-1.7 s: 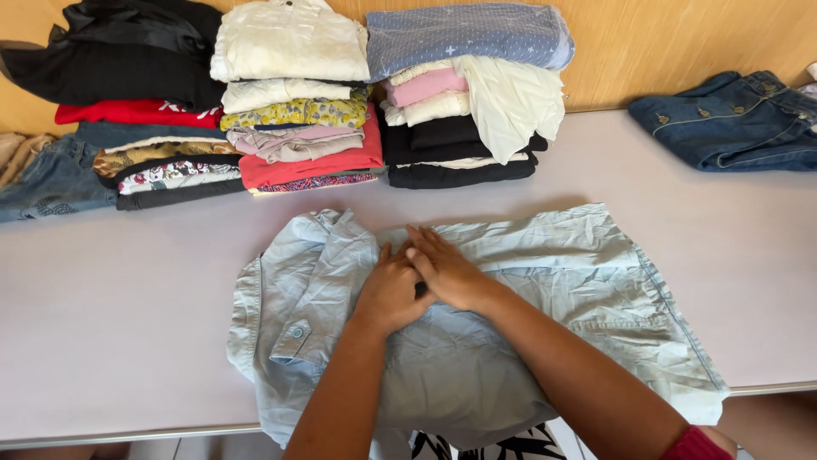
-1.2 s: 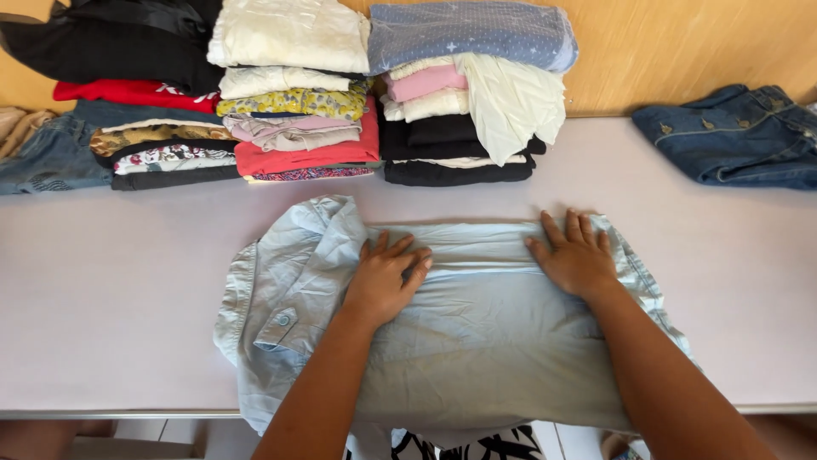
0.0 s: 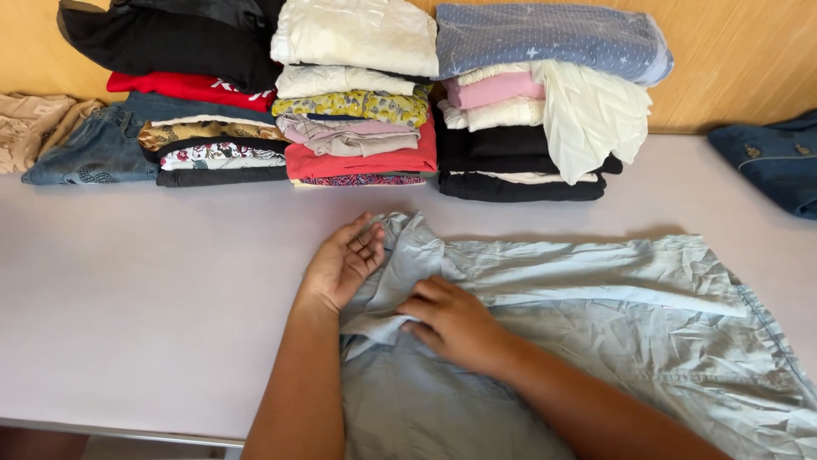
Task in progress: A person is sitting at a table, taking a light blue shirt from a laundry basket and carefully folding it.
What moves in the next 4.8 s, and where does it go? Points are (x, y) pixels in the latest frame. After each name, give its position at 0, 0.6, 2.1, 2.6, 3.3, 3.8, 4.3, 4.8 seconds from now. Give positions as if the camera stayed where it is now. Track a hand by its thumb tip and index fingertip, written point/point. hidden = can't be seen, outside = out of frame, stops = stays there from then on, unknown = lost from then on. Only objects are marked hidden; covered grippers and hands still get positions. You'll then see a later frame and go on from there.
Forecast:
light blue shirt: (536, 351) (527, 371) (503, 349) (490, 334) (505, 346) (497, 336) stops
left hand: (362, 224)/(371, 217) (347, 206)/(390, 245) (446, 256)/(454, 245) (436, 254)/(445, 238) (437, 255)/(446, 240) (478, 289)/(473, 269) (471, 308)/(482, 296) (496, 311)/(510, 297)
right hand: (399, 340)/(399, 311) (520, 345)/(479, 357) (653, 291)/(642, 273) (645, 223)/(638, 214) (664, 294)/(652, 293) (649, 265)/(679, 272) (658, 233)/(652, 229) (661, 231)/(663, 221)

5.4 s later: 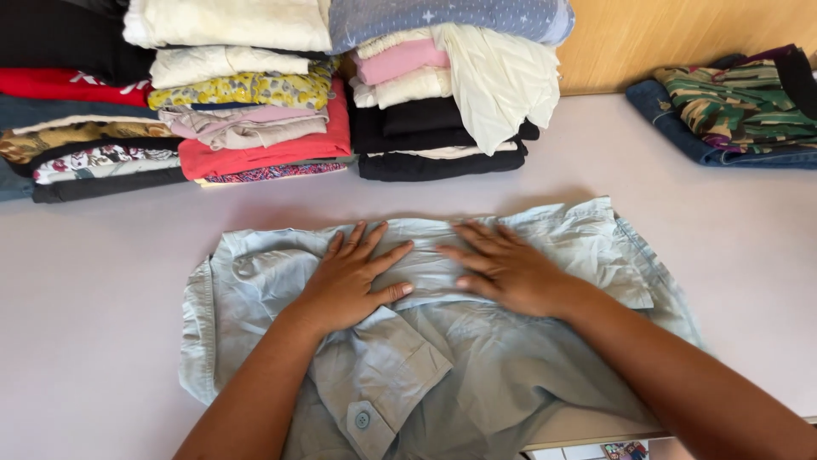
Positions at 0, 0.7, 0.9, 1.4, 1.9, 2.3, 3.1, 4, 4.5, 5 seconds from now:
light blue shirt: (434, 326) (447, 321) (438, 315) (437, 308) (456, 307) (471, 308) (456, 319) (457, 325) (426, 303) (426, 300)
left hand: (411, 286)/(410, 247) (293, 229)/(290, 229) (303, 246)/(309, 242) (295, 224)/(313, 232) (315, 239)/(309, 246) (307, 228)/(302, 225) (348, 272)/(340, 247) (406, 261)/(399, 215) (378, 260)/(378, 224) (395, 286)/(403, 240)
right hand: (460, 281)/(437, 250) (554, 217)/(542, 194) (525, 235)/(515, 206) (392, 314)/(376, 311) (460, 189)/(454, 182) (470, 233)/(478, 203) (400, 275)/(398, 264) (407, 258)/(409, 228) (477, 247)/(464, 217) (468, 280)/(456, 225)

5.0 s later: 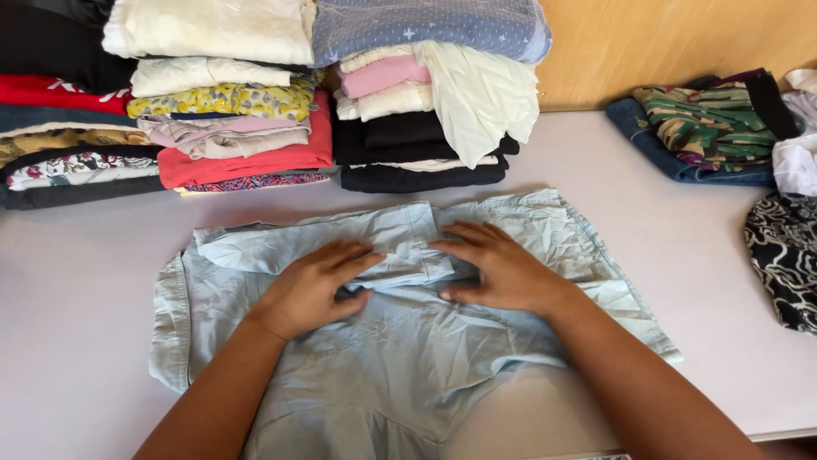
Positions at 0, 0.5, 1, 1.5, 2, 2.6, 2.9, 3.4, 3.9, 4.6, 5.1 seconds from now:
light blue shirt: (402, 313) (393, 321) (390, 317) (386, 317) (390, 323) (400, 317) (399, 319) (393, 311) (389, 315) (384, 311) (376, 314)
left hand: (372, 299)/(380, 253) (357, 263)/(369, 241) (357, 271)/(377, 248) (363, 279)/(392, 258) (371, 289)/(401, 273) (373, 290)/(403, 276) (374, 292)/(402, 274) (484, 405)/(474, 368) (414, 379)/(410, 377) (427, 379)/(423, 375) (435, 390)/(429, 383)
right hand: (443, 293)/(432, 239) (445, 277)/(443, 231) (515, 227)/(488, 218) (530, 203)/(510, 191) (545, 253)/(517, 198) (478, 239)/(480, 212) (512, 222)/(514, 202) (515, 225)/(508, 193) (516, 394)/(503, 350) (619, 273)/(627, 252) (571, 282)/(579, 263)

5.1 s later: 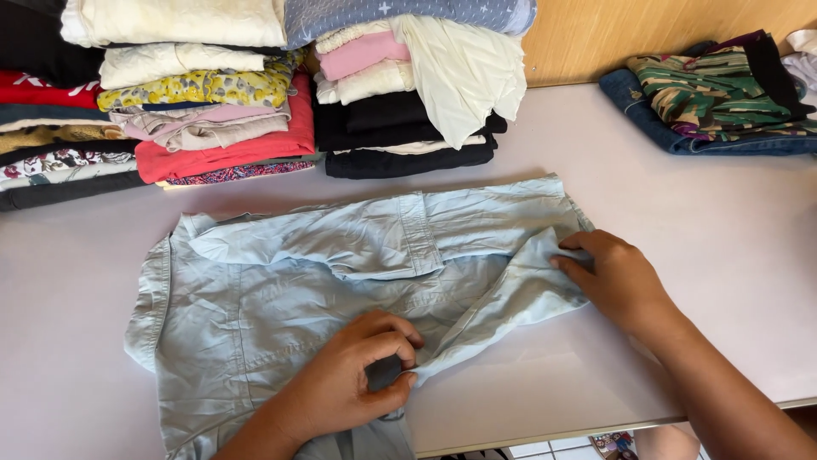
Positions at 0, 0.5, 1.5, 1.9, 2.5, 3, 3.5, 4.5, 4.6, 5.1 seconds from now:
light blue shirt: (357, 304) (374, 314) (383, 321) (394, 317) (392, 315) (381, 304) (365, 271) (336, 279) (337, 279) (347, 276)
left hand: (415, 379)/(408, 373) (429, 391)/(416, 390) (544, 227)/(547, 200) (564, 241)/(560, 206) (432, 438)/(430, 430) (356, 351)/(388, 331) (373, 255)/(365, 245) (459, 258)/(458, 224) (458, 259)/(451, 219) (429, 258)/(414, 236)
right hand: (559, 263)/(567, 243) (692, 323)/(695, 301) (662, 361)/(654, 385) (696, 356)/(677, 359) (722, 301)/(713, 294) (678, 231)/(673, 243) (562, 189)/(575, 192) (545, 210)/(545, 177) (543, 212)/(540, 180) (574, 197)/(568, 162)

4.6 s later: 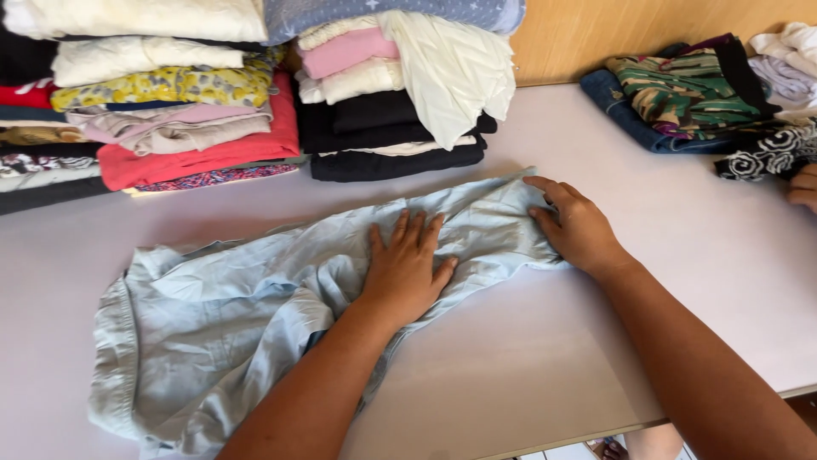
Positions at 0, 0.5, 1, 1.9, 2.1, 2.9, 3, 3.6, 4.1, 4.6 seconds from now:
light blue shirt: (325, 287) (335, 284) (359, 304) (374, 284) (379, 284) (403, 312) (405, 314) (418, 298) (410, 322) (411, 321)
left hand: (452, 262)/(443, 221) (422, 262)/(406, 240) (412, 286)/(424, 247) (210, 168)/(202, 184) (223, 177)/(180, 180) (263, 372)/(290, 355) (272, 384)/(285, 353) (387, 386)/(366, 351) (216, 450)/(229, 421) (262, 355)/(271, 294)
right hand: (534, 212)/(531, 179) (565, 195)/(558, 160) (574, 212)/(557, 202) (592, 162)/(594, 163) (624, 151)/(627, 152) (656, 332)/(643, 318) (645, 335)/(632, 321) (651, 332)/(620, 322) (642, 352)/(615, 348) (631, 350)/(606, 330)

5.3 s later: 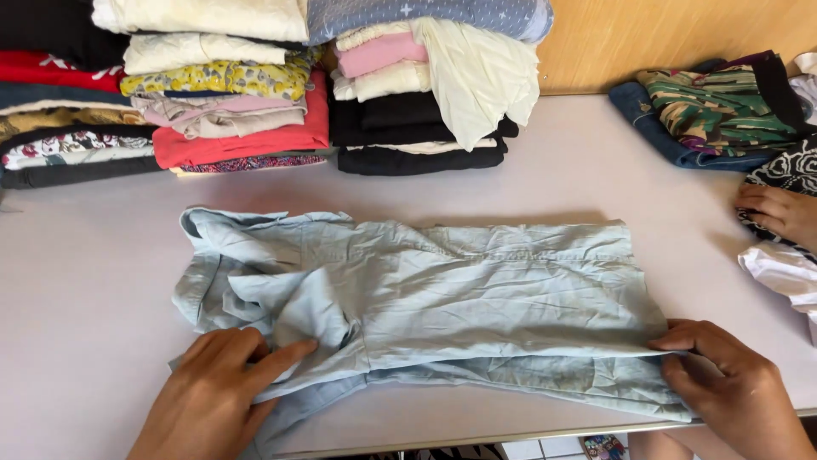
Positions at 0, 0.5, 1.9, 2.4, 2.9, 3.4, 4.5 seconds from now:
light blue shirt: (421, 313) (422, 311) (375, 219) (379, 225) (387, 224) (387, 227) (372, 261)
left hand: (263, 391)/(308, 333) (285, 378)/(266, 361) (375, 232)/(371, 231) (367, 214)/(361, 225) (390, 276)/(386, 269) (395, 265)/(399, 257) (402, 260)/(393, 239)
right hand: (669, 361)/(659, 345) (697, 348)/(676, 350) (498, 247)/(494, 221) (514, 220)/(511, 224) (509, 259)/(497, 246) (480, 260)/(467, 245) (460, 259)/(451, 235)

